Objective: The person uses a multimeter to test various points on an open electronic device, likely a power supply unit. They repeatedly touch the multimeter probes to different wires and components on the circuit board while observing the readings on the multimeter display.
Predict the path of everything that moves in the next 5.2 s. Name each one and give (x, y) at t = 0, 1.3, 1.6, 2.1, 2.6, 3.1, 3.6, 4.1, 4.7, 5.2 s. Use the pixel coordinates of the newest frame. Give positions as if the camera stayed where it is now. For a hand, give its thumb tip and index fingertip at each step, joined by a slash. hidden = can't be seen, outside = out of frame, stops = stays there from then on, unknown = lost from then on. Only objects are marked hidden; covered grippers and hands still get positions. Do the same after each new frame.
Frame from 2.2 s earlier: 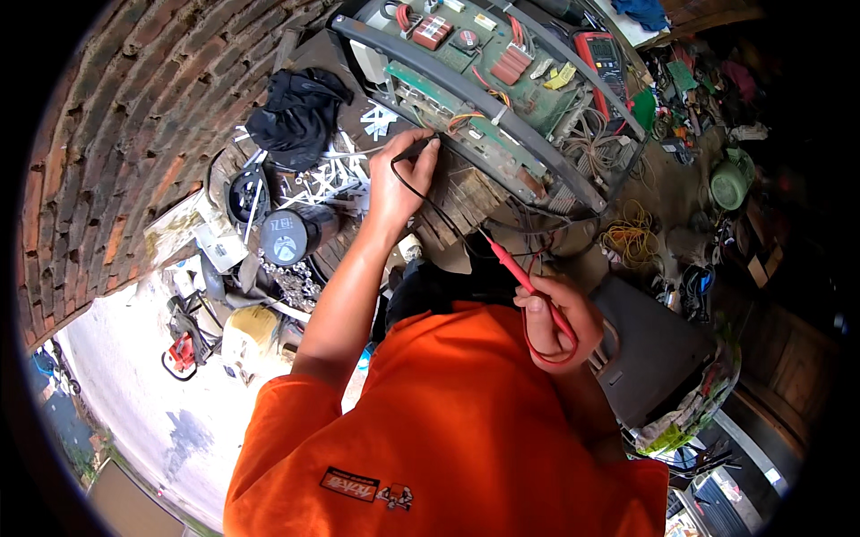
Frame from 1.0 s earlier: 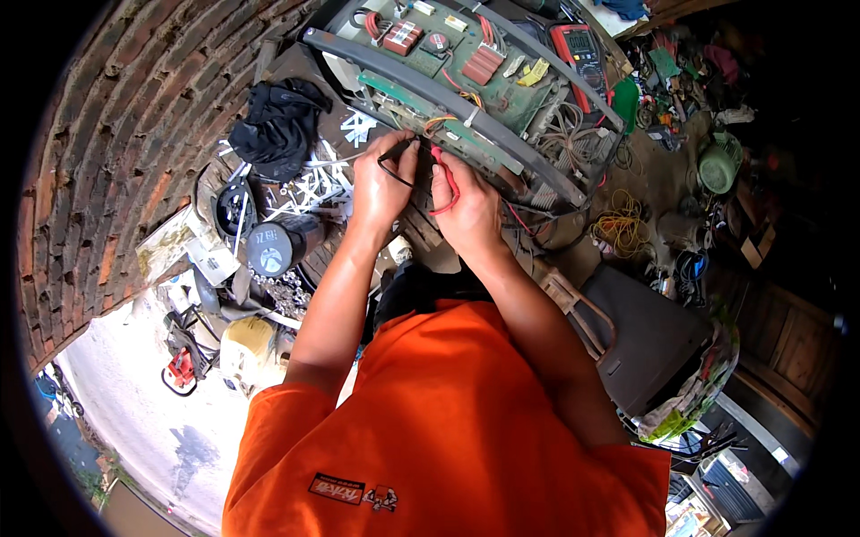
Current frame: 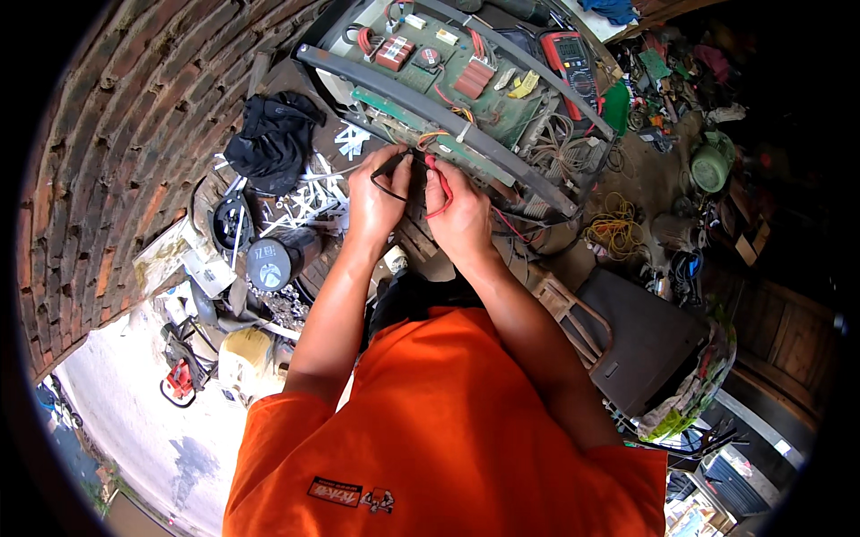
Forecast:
red multimeter probe: (437, 170) (422, 170) (424, 170) (430, 169) (467, 227) (468, 270) (468, 300) (500, 252) (522, 261) (494, 282)
black multimeter probe: (390, 164) (390, 166) (393, 166) (395, 165) (408, 242) (444, 283) (456, 275) (496, 250) (520, 265) hidden
left hand: (406, 160)/(402, 150) (405, 162)/(402, 152) (407, 161)/(403, 151) (409, 160)/(404, 151) (421, 232)/(415, 220) (452, 282)/(445, 274) (465, 299)/(462, 282) (512, 277)/(509, 266) (538, 268)/(533, 263) (495, 274)/(491, 270)
right hand: (431, 172)/(438, 160) (419, 172)/(428, 159) (422, 171)/(431, 161) (423, 173)/(431, 159) (466, 235)/(470, 224) (465, 273)/(468, 263) (463, 306)/(459, 285) (536, 270)/(542, 278) (593, 240)/(611, 245) (587, 257)/(592, 251)

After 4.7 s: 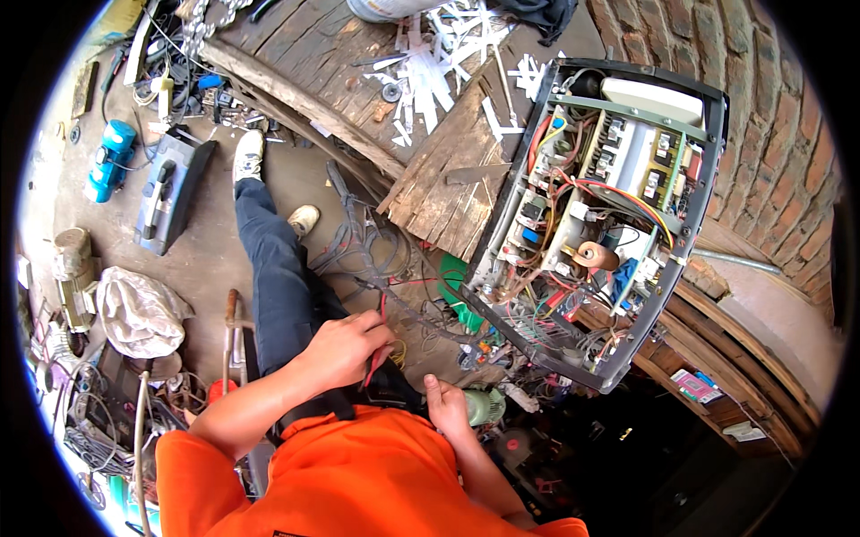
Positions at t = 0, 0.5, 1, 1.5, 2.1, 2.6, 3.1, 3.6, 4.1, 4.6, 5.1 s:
red multimeter probe: (379, 329) (310, 299) (280, 266) (281, 262) (278, 263) (274, 265) (272, 267) (269, 262) (251, 258) (237, 275) (303, 335)
black multimeter probe: (374, 329) hidden hidden hidden hidden hidden hidden hidden hidden hidden (294, 347)
left hand: (385, 353)/(388, 343) (320, 296)/(322, 288) (285, 265)/(285, 257) (282, 260)/(283, 253) (281, 259)/(280, 252) (279, 260)/(279, 253) (275, 260)/(276, 253) (271, 257)/(272, 251) (262, 255)/(264, 255) (247, 265)/(247, 260) (315, 338)/(320, 317)
right hand: (424, 378)/(426, 396) (395, 381)/(400, 380) (389, 371)/(393, 371) (383, 372)/(387, 371) (380, 371)/(384, 372) (379, 372)/(384, 373) (377, 368)/(382, 370) (375, 367)/(380, 369) (364, 365)/(367, 365) (343, 350)/(344, 347) (371, 365)/(368, 356)

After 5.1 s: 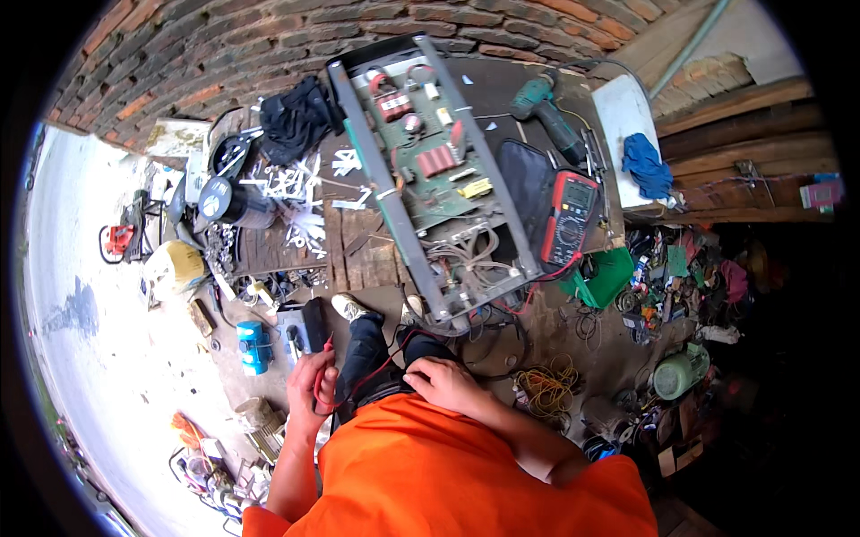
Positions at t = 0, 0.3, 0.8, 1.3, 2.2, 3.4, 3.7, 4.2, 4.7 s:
red multimeter probe: (322, 367) (335, 374) (351, 383) (356, 389) (370, 373) (370, 250) (372, 244) (374, 243) (378, 230)
black multimeter probe: (320, 373) (338, 379) (354, 388) (360, 394) (355, 387) (341, 206) (349, 203) (353, 202) (360, 203)
left hand: (330, 366)/(329, 355) (348, 374)/(342, 363) (361, 381)/(357, 370) (367, 386)/(365, 376) (377, 388)/(382, 371) (358, 209)/(362, 198) (368, 205)/(370, 195) stops
right hand: (405, 378)/(409, 374) (435, 371)/(439, 366) (559, 232)/(561, 224) (561, 233)/(556, 229) (477, 387)/(479, 385) (362, 259)/(375, 244) (364, 251)/(380, 237) (366, 247)/(382, 235) (374, 233)/(388, 225)

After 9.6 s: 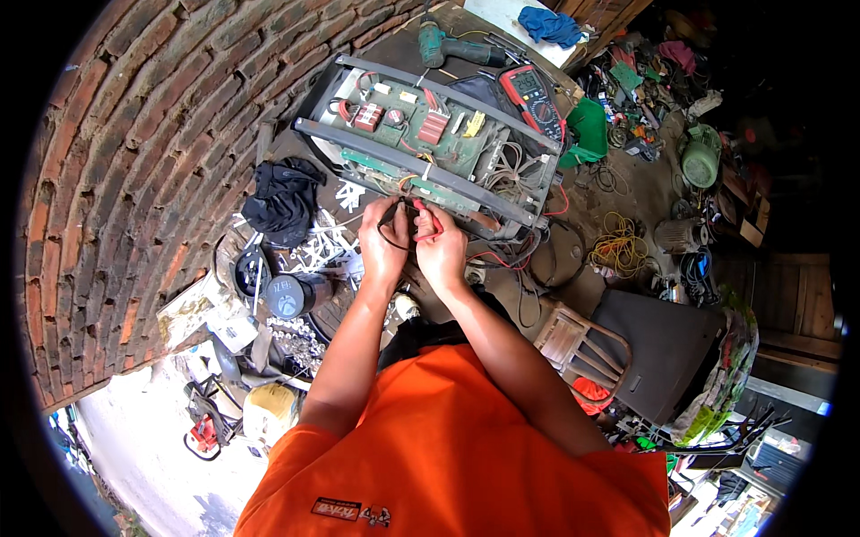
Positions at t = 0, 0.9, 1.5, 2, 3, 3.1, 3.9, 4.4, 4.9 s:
red multimeter probe: (425, 212) (461, 268) (461, 270) (459, 268) (593, 146) (573, 132) (468, 111) (466, 114) (466, 136)
black multimeter probe: (390, 212) (386, 223) (384, 213) (384, 209) (371, 237) (372, 239) (388, 230) (386, 231) (381, 239)
left hand: (399, 209)/(396, 201) (400, 217)/(393, 211) (397, 205)/(388, 199) (397, 203)/(389, 198) (388, 224)/(381, 219) (391, 228)/(382, 222) (402, 221)/(391, 215) (401, 220)/(391, 215) (394, 229)/(387, 221)
right hand: (421, 211)/(425, 204) (465, 275)/(463, 262) (466, 283)/(466, 265) (465, 281)/(466, 266) (616, 161)/(609, 146) (590, 139)/(586, 125) (459, 120)/(469, 111) (457, 120)/(466, 113) (464, 139)/(448, 125)

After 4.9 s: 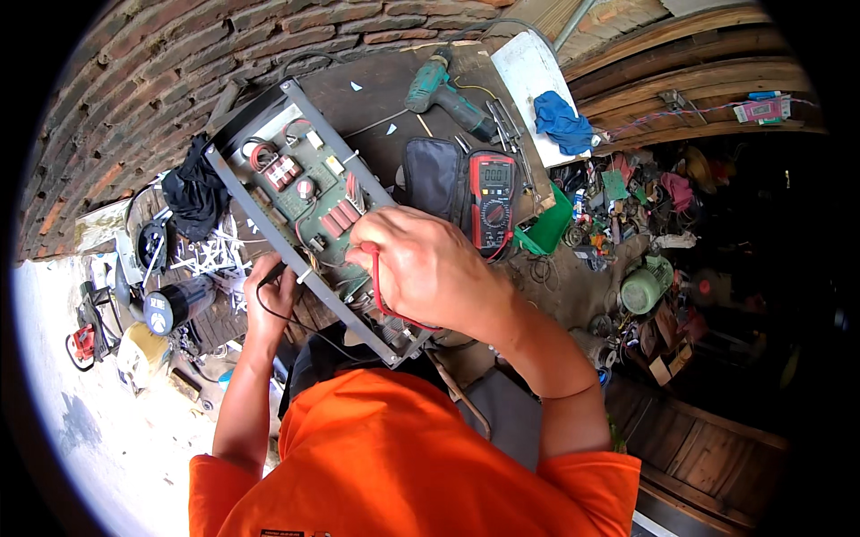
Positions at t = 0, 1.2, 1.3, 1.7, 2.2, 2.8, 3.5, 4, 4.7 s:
red multimeter probe: (368, 250) (387, 267) (389, 264) (393, 250) (389, 241) (379, 247) (373, 263) (386, 242) (382, 243)
right hand: (365, 253)/(356, 227) (370, 268)/(373, 255) (372, 267)/(373, 253) (379, 255)/(382, 245) (379, 247)/(383, 236) (365, 256)/(373, 245) (362, 266)/(371, 258) (369, 248)/(375, 242) (367, 249)/(372, 240)

